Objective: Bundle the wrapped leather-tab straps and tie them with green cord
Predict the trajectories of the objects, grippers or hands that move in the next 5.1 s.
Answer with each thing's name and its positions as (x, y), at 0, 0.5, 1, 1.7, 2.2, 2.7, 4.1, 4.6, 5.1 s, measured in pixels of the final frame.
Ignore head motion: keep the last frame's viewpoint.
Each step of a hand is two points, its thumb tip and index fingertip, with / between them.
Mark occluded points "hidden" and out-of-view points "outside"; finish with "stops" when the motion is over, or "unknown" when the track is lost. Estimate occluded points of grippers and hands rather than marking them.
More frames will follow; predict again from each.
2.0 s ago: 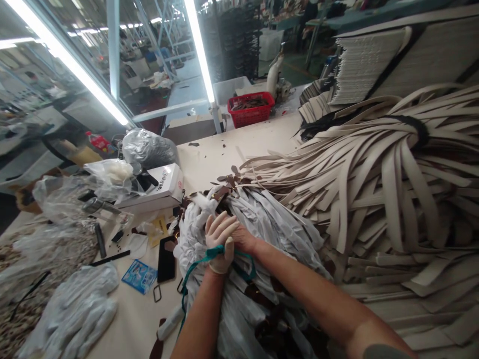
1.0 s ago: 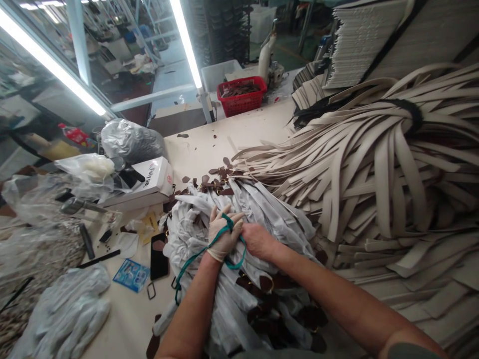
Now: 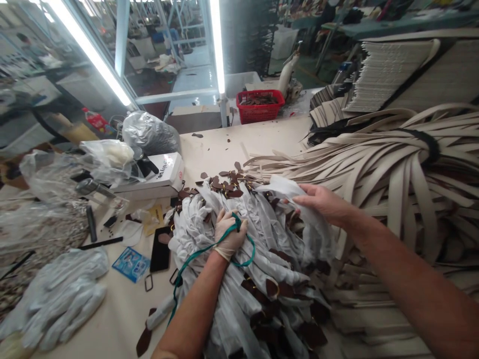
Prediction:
green cord: (231, 229) (231, 228) (223, 226) (220, 230) (195, 246) (222, 236) (232, 213) stops
left hand: (245, 221)/(246, 226) (245, 221)/(247, 224) (240, 225)/(249, 222) (237, 227)/(243, 236) (205, 236)/(219, 230) (243, 235)/(249, 234) (246, 219)/(246, 221) (249, 213)/(246, 220) (249, 211)/(246, 220)
right hand: (291, 200)/(285, 195) (276, 200)/(265, 172) (237, 256)/(236, 235) (286, 225)/(287, 229) (231, 234)/(228, 226) (262, 231)/(261, 234) unknown

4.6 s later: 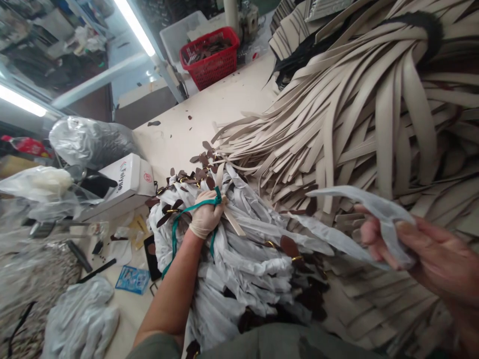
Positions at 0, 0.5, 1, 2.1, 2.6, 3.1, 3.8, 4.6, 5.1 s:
green cord: (202, 204) (202, 206) (219, 207) (196, 214) (197, 211) (208, 217) (197, 224) stops
bundle of white-wrapped leather-tab straps: (232, 257) (233, 252) (234, 255) (236, 243) (230, 242) (227, 253) (232, 247) (230, 242) (229, 237)
left hand: (224, 197)/(226, 204) (223, 195)/(226, 204) (241, 198)/(245, 201) (210, 202)/(220, 188) (212, 195)/(223, 196) (232, 205)/(241, 205) (213, 213)/(224, 220) (215, 211)/(223, 219) (216, 212)/(228, 214)
right hand: (388, 221)/(365, 218) (248, 193)/(256, 200) (233, 220)/(231, 211) (253, 199)/(248, 203) (248, 184)/(242, 196) (210, 240)/(196, 232) (240, 201)/(247, 203) unknown

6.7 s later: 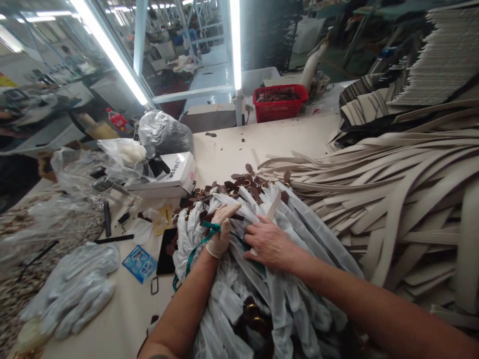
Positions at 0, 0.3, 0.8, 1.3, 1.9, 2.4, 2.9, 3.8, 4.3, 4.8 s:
green cord: (210, 231) (213, 238) (218, 237) (219, 237) (237, 236) stops
bundle of white-wrapped leather-tab straps: (258, 271) (262, 273) (262, 271) (258, 268) (260, 266) (259, 265) (259, 264) (261, 264) stops
left hand: (226, 220)/(239, 207) (231, 228)/(245, 229) (241, 228)/(242, 242) (240, 226)/(241, 241) (260, 230)/(253, 234) (255, 227)/(250, 233) (253, 225)/(249, 232) (258, 224)/(252, 227) (256, 224)/(253, 227) (254, 221)/(257, 218)
right hand: (244, 255)/(249, 245) (284, 241)/(287, 237) (244, 221)/(241, 225) (270, 220)/(276, 215) (259, 219)/(261, 222) (272, 205)/(283, 206) (266, 224)/(264, 223) (270, 213)/(266, 206) (263, 211)/(264, 212) (263, 223)/(265, 220)

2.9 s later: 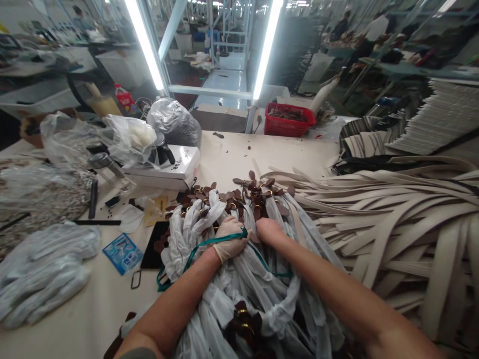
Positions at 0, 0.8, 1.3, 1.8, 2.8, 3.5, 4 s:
green cord: (232, 236) (234, 237) (233, 237) (232, 237) (228, 234) (199, 345) (167, 358)
bundle of white-wrapped leather-tab straps: (249, 271) (251, 272) (252, 270) (252, 272) (250, 276) (254, 285) (251, 288)
left hand: (251, 231)/(245, 237) (256, 232)/(249, 233) (254, 231)/(249, 234) (253, 228)/(255, 225) (250, 227)/(255, 227) outside (158, 322)/(179, 295)
right hand: (261, 232)/(259, 231) (266, 223)/(262, 215) (259, 219)/(259, 220) (257, 231)/(259, 229) (261, 259)/(254, 251) (291, 199)/(286, 199) (301, 275)/(288, 253)

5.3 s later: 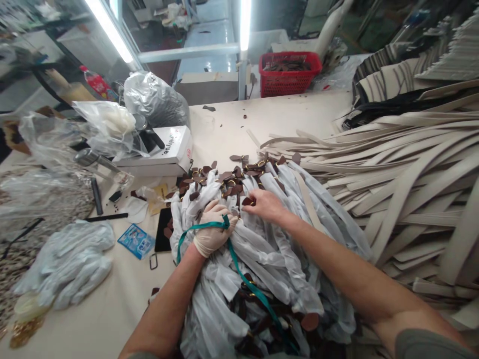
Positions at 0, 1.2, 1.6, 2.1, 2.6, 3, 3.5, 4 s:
green cord: (221, 226) (219, 225) (219, 225) (220, 220) outside outside outside hidden
bundle of white-wrapped leather-tab straps: (258, 259) (252, 233) (249, 248) (258, 275) (254, 287) stops
white-wrapped leather-tab strap: hidden (257, 183) (270, 177) (288, 201) (305, 222) (317, 238) hidden hidden
left hand: (235, 218)/(233, 227) (236, 216)/(240, 222) (236, 215)/(240, 222) (240, 215)/(240, 218) (96, 358)/outside outside outside unknown
right hand: (243, 208)/(250, 205) (235, 162)/(237, 165) (278, 138)/(278, 147) unknown

